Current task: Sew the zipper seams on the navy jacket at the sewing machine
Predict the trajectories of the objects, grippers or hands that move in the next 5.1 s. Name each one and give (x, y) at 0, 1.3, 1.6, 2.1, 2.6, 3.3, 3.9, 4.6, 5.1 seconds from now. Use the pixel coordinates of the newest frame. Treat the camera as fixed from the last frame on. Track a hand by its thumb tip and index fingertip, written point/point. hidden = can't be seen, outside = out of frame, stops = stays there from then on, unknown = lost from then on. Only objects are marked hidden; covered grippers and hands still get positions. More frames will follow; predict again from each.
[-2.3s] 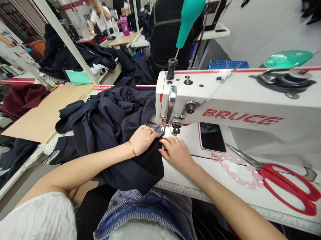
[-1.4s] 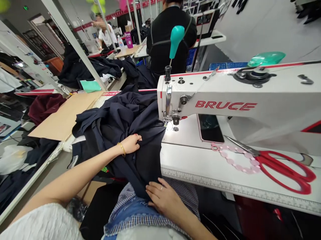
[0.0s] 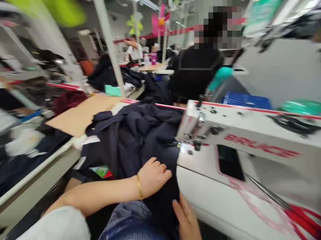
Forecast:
navy jacket: (138, 143) (146, 135) (146, 133) (146, 128) (146, 130) (147, 131) (146, 129) (135, 133) (138, 127)
left hand: (166, 172)/(165, 174) (176, 179)/(178, 169) (176, 173)/(177, 164) (172, 157)/(174, 152) (169, 165)/(167, 168) (168, 165)/(171, 165) (175, 166)/(174, 167) (179, 158)/(175, 162) (181, 163)/(181, 165)
right hand: (175, 203)/(173, 191) (179, 178)/(176, 171) (180, 175)/(177, 168) (181, 163)/(182, 158) (158, 175)/(156, 167) (175, 178)/(173, 178) (174, 178)/(175, 171) (177, 176)/(175, 169) unknown

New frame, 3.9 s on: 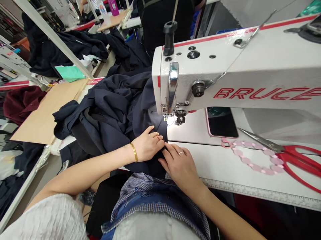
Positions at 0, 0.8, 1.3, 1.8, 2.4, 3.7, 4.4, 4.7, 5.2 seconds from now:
navy jacket: (115, 115) (105, 124) (111, 113) (109, 116) (114, 113) (122, 110) (135, 95) (118, 114) (99, 123)
left hand: (160, 145)/(160, 144) (162, 134)/(161, 139) (168, 137)/(169, 139) (163, 136)/(165, 141) (152, 138)/(161, 138) (155, 135)/(167, 133) (158, 133)/(163, 133) (159, 135)/(165, 136) (155, 135)/(163, 136)

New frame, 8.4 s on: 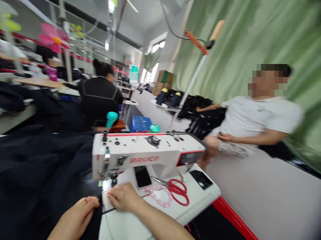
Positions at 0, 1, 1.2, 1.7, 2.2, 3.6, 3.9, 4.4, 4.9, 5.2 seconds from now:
navy jacket: (45, 180) (65, 162) (9, 201) (29, 195) (32, 193) (19, 199) (16, 197) (17, 199) (23, 190) (16, 194)
left hand: (93, 209)/(98, 206) (92, 208)/(96, 202) (91, 208)/(98, 207) (87, 212)/(94, 210) (97, 204)/(101, 203) (91, 195)/(96, 196) (91, 194)/(89, 198) (92, 198)/(96, 199) (97, 203)/(95, 207) (98, 202)/(96, 205)
right hand: (109, 198)/(109, 196) (106, 206)/(101, 200) (107, 207)/(102, 204) (102, 212)/(103, 210) (101, 212)/(103, 210) (101, 208)/(104, 200) (101, 209)/(104, 201) (101, 207)/(104, 204) (103, 205)/(104, 204) (102, 206)/(102, 201)

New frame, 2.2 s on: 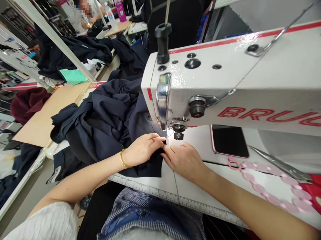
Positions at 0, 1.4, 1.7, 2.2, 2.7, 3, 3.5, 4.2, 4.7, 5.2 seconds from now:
navy jacket: (113, 120) (105, 122) (104, 120) (105, 122) (108, 117) (106, 118) (104, 120) (95, 119) (101, 119) (103, 122)
left hand: (159, 146)/(163, 146) (154, 136)/(159, 138) (154, 134)/(154, 136) (155, 138)/(159, 140) (159, 144)/(159, 146) (160, 144)/(159, 145) (159, 140)/(160, 139) (145, 149)/(161, 141) (144, 147)/(156, 137) (155, 139)/(160, 133)
right hand: (163, 153)/(166, 151) (164, 149)/(166, 144) (164, 150)/(166, 145) (164, 149)/(167, 147) (165, 148)/(166, 147) (164, 148)/(164, 144) (164, 147)/(162, 139) (169, 150)/(163, 147) (163, 151)/(158, 153) unknown

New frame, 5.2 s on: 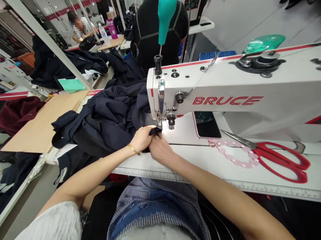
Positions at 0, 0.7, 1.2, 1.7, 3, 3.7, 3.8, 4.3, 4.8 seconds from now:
navy jacket: (110, 120) (114, 115) (115, 114) (114, 114) (109, 116) (112, 114) stops
left hand: (154, 132)/(158, 127) (151, 142)/(161, 138) (154, 139)/(160, 136) (155, 139)/(161, 137) (157, 140)/(160, 136) (149, 126)/(151, 124) (150, 125)/(151, 124) (157, 129)/(157, 130) (158, 126)/(158, 128)

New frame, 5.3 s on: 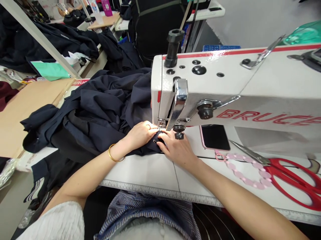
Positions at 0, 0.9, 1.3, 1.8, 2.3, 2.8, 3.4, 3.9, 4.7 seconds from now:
navy jacket: (100, 113) (101, 112) (102, 114) (102, 112) (103, 111) (98, 111) (96, 110) (94, 113) (91, 116)
left hand: (158, 132)/(158, 132) (151, 145)/(160, 142) (158, 145)/(160, 142) (156, 142)/(159, 141) (156, 142)/(159, 140) (156, 135)/(158, 133) (157, 134)/(156, 133) (157, 137)/(158, 136) (155, 131)/(153, 134)
right hand: (159, 142)/(160, 138) (163, 151)/(163, 152) (159, 153)/(159, 154) (161, 148)/(162, 150) (162, 148)/(160, 146) (161, 142)/(158, 139) (161, 142)/(158, 139) (161, 143)/(157, 140) (168, 133)/(163, 137)

